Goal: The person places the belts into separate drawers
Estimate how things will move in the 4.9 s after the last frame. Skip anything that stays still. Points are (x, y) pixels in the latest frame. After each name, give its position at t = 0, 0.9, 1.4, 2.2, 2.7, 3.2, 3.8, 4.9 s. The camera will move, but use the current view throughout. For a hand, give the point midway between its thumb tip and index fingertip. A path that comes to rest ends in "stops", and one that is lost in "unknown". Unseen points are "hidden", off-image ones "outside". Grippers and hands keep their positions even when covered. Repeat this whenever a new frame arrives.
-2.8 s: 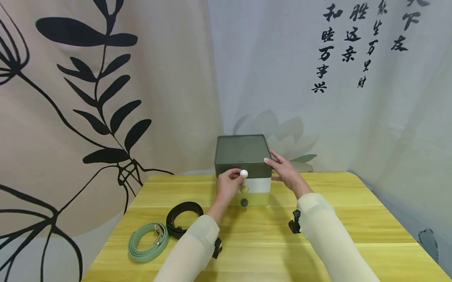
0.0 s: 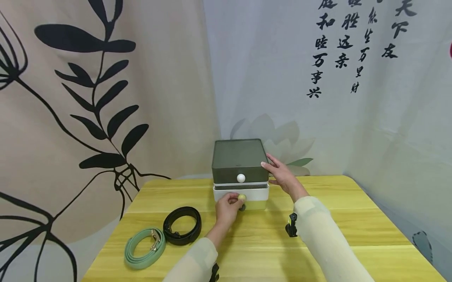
white drawer with yellow knob: (242, 192) (242, 198) (242, 200) (242, 204) (241, 208) stops
left hand: (238, 198) (239, 208) (239, 213) (240, 220) (238, 227) (241, 228) (217, 221) (141, 220)

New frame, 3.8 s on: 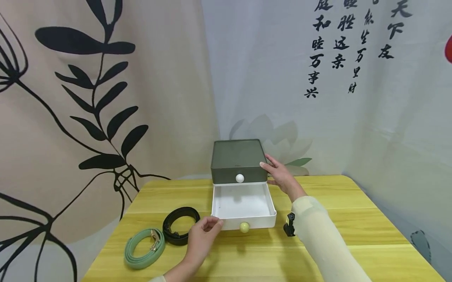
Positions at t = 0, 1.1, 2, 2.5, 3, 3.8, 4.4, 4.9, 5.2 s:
coiled green belt: (145, 248) (145, 248) (145, 248) (145, 248) (145, 248) (144, 248) (143, 247) (141, 246) (139, 239)
left hand: (217, 220) (142, 220) (130, 241) (130, 249) (131, 255) (132, 258) (131, 257) (127, 254) (126, 248)

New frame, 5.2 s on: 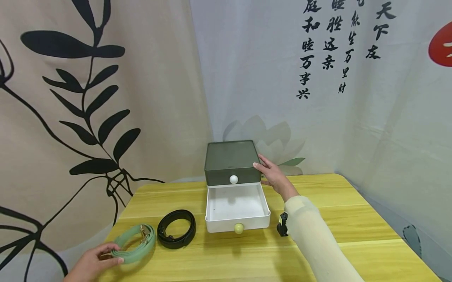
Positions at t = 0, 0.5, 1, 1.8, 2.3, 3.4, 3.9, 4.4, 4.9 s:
coiled green belt: (133, 244) (139, 232) (147, 221) (167, 204) (186, 197) (218, 198) (227, 201) (233, 202) (236, 201)
left hand: (120, 253) (125, 242) (132, 230) (153, 212) (171, 205) (203, 204) (213, 206) (221, 206) (225, 206)

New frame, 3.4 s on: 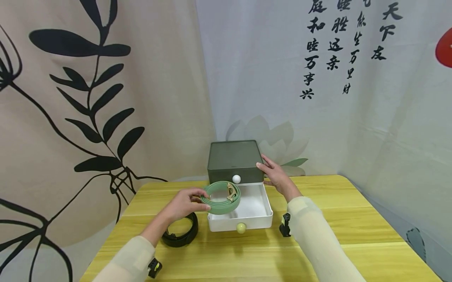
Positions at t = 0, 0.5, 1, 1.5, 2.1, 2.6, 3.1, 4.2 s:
coiled green belt: (220, 197) (229, 200) (236, 202) (239, 201) (239, 203) stops
left hand: (206, 203) (215, 206) (223, 206) (227, 205) (228, 207) (226, 199) (225, 196) (226, 201)

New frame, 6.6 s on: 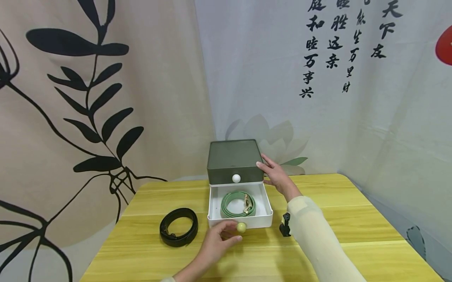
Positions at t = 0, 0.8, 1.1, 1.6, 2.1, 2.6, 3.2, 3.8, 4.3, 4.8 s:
white drawer with yellow knob: (240, 208) (240, 208) (239, 208) (239, 206) (238, 204) (238, 201) (238, 198) (237, 196) (237, 194) (237, 192)
left hand: (236, 230) (237, 228) (237, 228) (236, 223) (236, 218) (235, 213) (234, 207) (233, 203) (233, 200) (233, 198)

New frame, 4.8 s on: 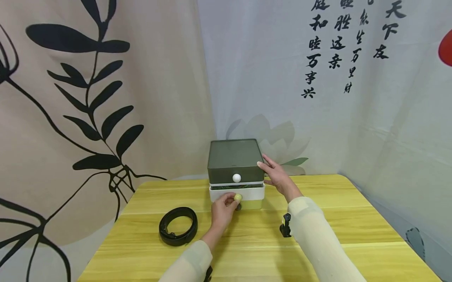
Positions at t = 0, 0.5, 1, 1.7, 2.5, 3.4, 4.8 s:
left hand: (234, 198) (234, 196) (233, 193) (232, 199) (234, 205) (234, 206) (236, 215)

